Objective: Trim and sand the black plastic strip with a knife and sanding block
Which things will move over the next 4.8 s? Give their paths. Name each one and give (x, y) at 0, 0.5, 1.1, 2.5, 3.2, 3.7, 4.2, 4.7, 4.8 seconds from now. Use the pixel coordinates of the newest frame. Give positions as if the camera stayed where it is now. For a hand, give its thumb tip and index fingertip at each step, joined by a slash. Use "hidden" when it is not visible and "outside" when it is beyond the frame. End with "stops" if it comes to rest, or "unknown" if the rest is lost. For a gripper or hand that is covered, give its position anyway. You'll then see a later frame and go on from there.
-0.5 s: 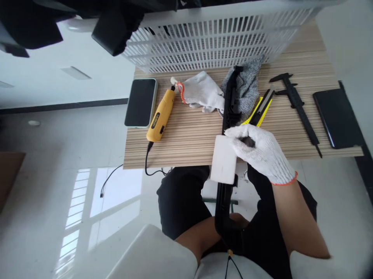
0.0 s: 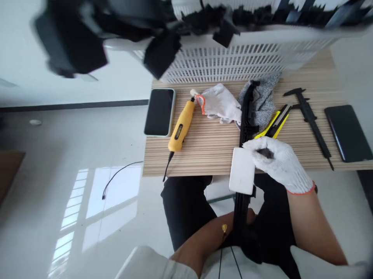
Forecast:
long black plastic strip: hidden (239, 169) (243, 186) (236, 168) (242, 198) (246, 183) (238, 198) (237, 194) (239, 195)
white sanding block: (242, 170) (240, 161) (238, 167) (225, 182) (230, 198) (241, 199) (238, 186) (236, 181) (233, 187)
right hand: (247, 154)/(244, 151) (250, 149)/(245, 141) (250, 161)/(242, 148) (222, 199)/(219, 171) (230, 215)/(224, 186) (239, 218)/(234, 190) (232, 210)/(230, 180) (230, 205)/(231, 172) (231, 206)/(228, 175)

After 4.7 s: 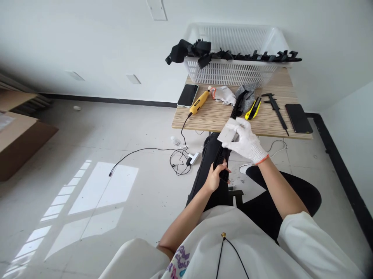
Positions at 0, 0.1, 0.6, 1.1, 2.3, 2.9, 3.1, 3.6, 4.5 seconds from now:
long black plastic strip: (227, 138) (228, 138) (230, 137) (234, 141) (234, 138) stops
white sanding block: (228, 132) (225, 136) (228, 129) (230, 133) (241, 120) (238, 126) (246, 122) (244, 123) (240, 127)
left hand: (227, 163)/(227, 167) (228, 163)/(227, 168) (232, 164)/(230, 165) (238, 149)/(244, 160) (239, 148)/(243, 155) stops
right hand: (223, 147)/(225, 128) (223, 149)/(223, 130) (222, 137)/(230, 120) (226, 141)/(232, 124) (230, 128)/(246, 115) (230, 131)/(244, 117) (232, 129)/(250, 116) (235, 130)/(258, 115) (247, 120)/(248, 127)

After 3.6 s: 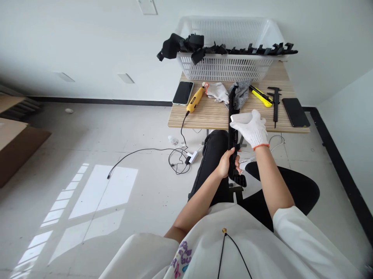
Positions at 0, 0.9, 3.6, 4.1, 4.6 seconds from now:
white sanding block: (241, 119) (238, 123) (239, 136) stops
left hand: (236, 146)/(241, 152) (236, 147)/(241, 152) (226, 142)/(240, 153) (229, 143)/(240, 153) (233, 147)/(241, 154)
right hand: (232, 126)/(254, 111) (243, 115)/(245, 122) (258, 128)/(258, 126) (253, 128)/(253, 128) unknown

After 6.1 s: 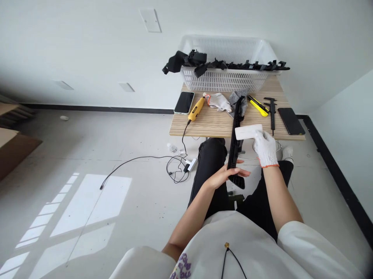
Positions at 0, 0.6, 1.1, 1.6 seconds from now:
long black plastic strip: (235, 141) (231, 140) (227, 143) (229, 143)
left hand: (241, 169)/(243, 163) (243, 170)/(236, 165) (234, 175)/(230, 171) (238, 175)/(233, 172)
right hand: (252, 130)/(256, 137) (251, 127)/(256, 138) (242, 134)/(247, 144) (248, 136)/(255, 146)

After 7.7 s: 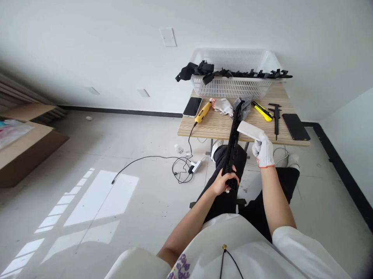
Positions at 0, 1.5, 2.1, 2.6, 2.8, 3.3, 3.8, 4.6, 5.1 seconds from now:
white sanding block: (251, 131) (240, 136) (229, 137) (247, 142) (257, 148) (231, 139) (245, 142) (228, 137) (248, 142)
right hand: (248, 133)/(255, 144) (246, 134)/(254, 143) (235, 135)/(241, 143) (254, 143)/(260, 152) (265, 146)/(270, 156) (238, 136)/(243, 145) (251, 142)/(256, 152) (234, 138)/(240, 146) (255, 141)/(260, 151)

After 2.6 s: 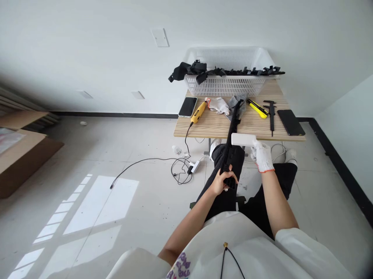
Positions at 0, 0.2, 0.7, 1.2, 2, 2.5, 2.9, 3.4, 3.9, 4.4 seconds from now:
white sanding block: (244, 139) (254, 145) (228, 137) (241, 140) (224, 136) (245, 139) (240, 140) (230, 142) (245, 142) (238, 141)
right hand: (250, 140)/(257, 149) (261, 143)/(267, 152) (234, 134)/(240, 143) (248, 139)/(253, 149) (231, 136)/(236, 144) (251, 139)/(257, 148) (249, 137)/(254, 147) (237, 141)/(242, 147) (253, 142)/(258, 149) (247, 137)/(252, 146)

